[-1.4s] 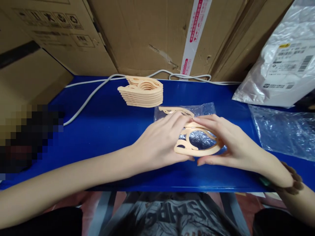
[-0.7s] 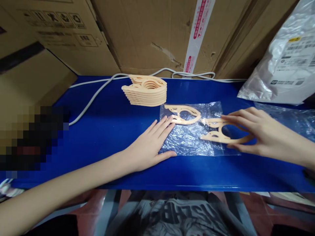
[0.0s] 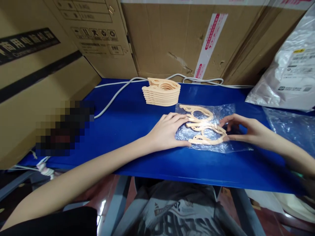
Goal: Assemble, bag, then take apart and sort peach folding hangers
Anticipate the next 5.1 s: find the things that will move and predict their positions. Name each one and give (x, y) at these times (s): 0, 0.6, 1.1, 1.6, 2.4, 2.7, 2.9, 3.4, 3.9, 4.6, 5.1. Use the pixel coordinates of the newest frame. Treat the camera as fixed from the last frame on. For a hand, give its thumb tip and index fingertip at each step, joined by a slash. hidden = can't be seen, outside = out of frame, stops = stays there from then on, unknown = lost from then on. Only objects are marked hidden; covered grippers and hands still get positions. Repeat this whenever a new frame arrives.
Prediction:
peach folding hanger: (207, 133) (196, 131) stops
peach folding hanger: (163, 85) (163, 85) (163, 85) (163, 85) (163, 85) (163, 85) (163, 85) (160, 87) (203, 124) (210, 130) (216, 124)
left hand: (193, 146)/(190, 119) (191, 144)/(190, 120) (195, 148)/(197, 120) (192, 149)/(195, 121) (191, 151)/(195, 120) (181, 111)/(183, 80) (162, 97)/(155, 66) (158, 94)/(150, 76) (204, 140)/(201, 102) (197, 136)/(198, 110) (194, 127)/(196, 109)
right hand: (223, 137)/(221, 126) (213, 136)/(209, 120) (213, 122)/(209, 100) (214, 132)/(207, 107) (211, 134)/(204, 110) (213, 131)/(207, 110) (220, 120)/(212, 110) (221, 119)/(213, 112) (221, 123)/(217, 103) (215, 126)/(211, 108) (219, 115)/(218, 105)

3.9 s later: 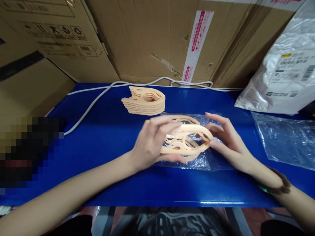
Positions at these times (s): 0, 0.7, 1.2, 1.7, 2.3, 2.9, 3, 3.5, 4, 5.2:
peach folding hanger: (188, 140) (197, 146) (203, 138) (194, 122) (191, 131) (187, 138) (188, 140) (233, 123) (219, 124) (184, 127)
left hand: (187, 163)/(183, 119) (182, 153)/(182, 123) (179, 142)/(181, 121) (183, 156)/(184, 121) (178, 144)/(179, 123) (176, 147)/(177, 134) (177, 150)/(179, 135) (177, 144)/(181, 125) (173, 138)/(174, 134) (165, 133)/(156, 136)
right hand: (207, 139)/(203, 116) (201, 143)/(198, 120) (206, 128)/(206, 115) (207, 127)/(208, 112) (206, 135)/(204, 118) (198, 152)/(195, 123) (196, 154)/(190, 129) (237, 137)/(230, 107) (221, 136)/(220, 121) (200, 137)/(200, 121)

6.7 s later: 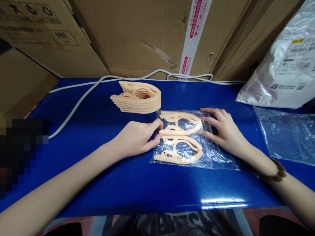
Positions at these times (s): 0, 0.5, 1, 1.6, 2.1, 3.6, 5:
left hand: (159, 134)/(159, 130) (160, 130)/(159, 131) (161, 131)/(158, 131) (159, 131)/(162, 128) (160, 131)/(161, 129) (163, 130)/(159, 130) (161, 129)/(164, 125)
right hand: (198, 132)/(196, 118) (198, 131)/(195, 113) (197, 135)/(189, 117) (196, 134)/(196, 113) (197, 135)/(197, 113) (202, 125)/(197, 120) (198, 130)/(199, 120)

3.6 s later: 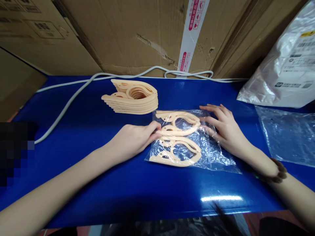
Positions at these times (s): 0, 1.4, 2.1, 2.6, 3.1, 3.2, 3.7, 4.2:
left hand: (160, 132)/(156, 131) (158, 131)/(161, 126) (160, 129)/(155, 129) (160, 132)/(157, 128) (159, 131)/(158, 130) (159, 132)/(157, 131) (159, 138)/(156, 134) (159, 135)/(155, 134)
right hand: (201, 127)/(196, 120) (197, 131)/(198, 121) (198, 131)/(196, 119) (196, 130)/(194, 117) stops

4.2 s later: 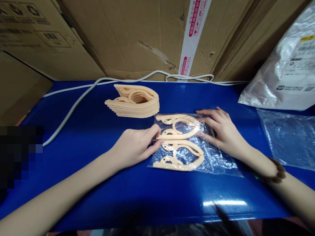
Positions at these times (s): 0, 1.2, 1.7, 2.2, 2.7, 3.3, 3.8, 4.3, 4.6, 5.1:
left hand: (161, 138)/(156, 138) (163, 142)/(159, 143) (162, 142)/(160, 141) (162, 139)/(159, 139) (155, 127)/(160, 110) (146, 119)/(148, 99) (141, 117)/(148, 104) (143, 117)/(150, 103) (140, 116)/(149, 101) (140, 111)/(147, 98)

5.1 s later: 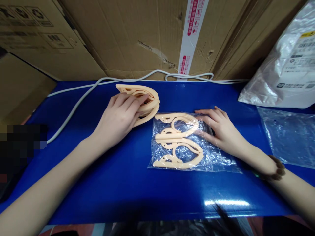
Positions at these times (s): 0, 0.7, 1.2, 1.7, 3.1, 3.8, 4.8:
peach folding hanger: (136, 96) (137, 100) (136, 95) (137, 95) (170, 122) (190, 155) (247, 119)
left hand: (140, 110)/(147, 97) (146, 116)/(142, 79) (138, 106)/(142, 92) (155, 100)/(143, 91) (178, 143)/(170, 104) (189, 176)/(187, 133) (179, 176)/(180, 128)
right hand: (195, 132)/(193, 119) (196, 132)/(193, 119) (196, 132)/(192, 120) (196, 132)/(193, 120) (200, 128)/(194, 121) (203, 153)/(195, 138) (254, 134)/(241, 106)

